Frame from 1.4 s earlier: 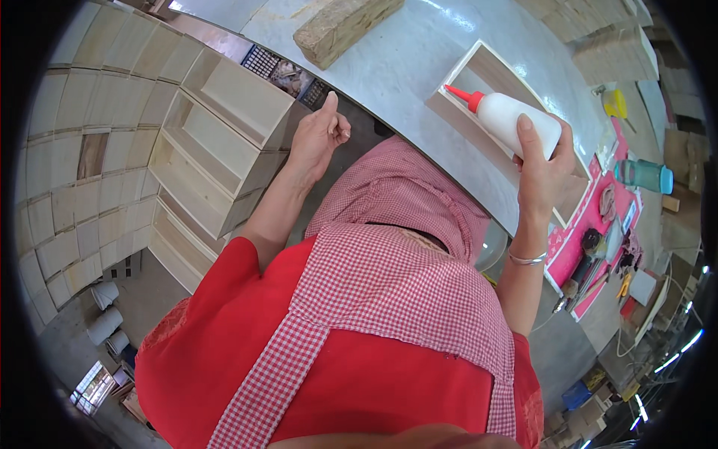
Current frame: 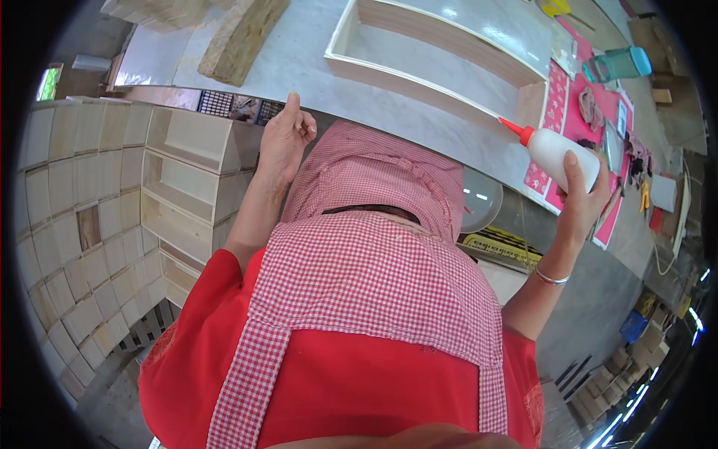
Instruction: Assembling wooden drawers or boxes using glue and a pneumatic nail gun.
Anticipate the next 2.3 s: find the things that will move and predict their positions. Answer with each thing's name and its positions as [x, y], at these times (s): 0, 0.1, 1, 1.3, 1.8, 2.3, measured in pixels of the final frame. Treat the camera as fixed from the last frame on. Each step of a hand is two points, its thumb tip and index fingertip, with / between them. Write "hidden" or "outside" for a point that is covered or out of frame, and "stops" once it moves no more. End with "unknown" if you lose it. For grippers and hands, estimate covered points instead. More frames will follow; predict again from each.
white glue bottle with red nozzle: [559, 156] [568, 167] [586, 139] [586, 123] [575, 98] [560, 107]
left hand: [289, 95]/[293, 125] [292, 94]/[296, 125] [292, 95]/[295, 125] [292, 94]/[295, 123] [275, 107]/[285, 130] [262, 100]/[266, 118]
right hand: [572, 151]/[580, 152] [580, 161]/[587, 162] [596, 136]/[599, 141] [596, 120]/[597, 126] [566, 95]/[585, 112] [585, 266]/[579, 262]

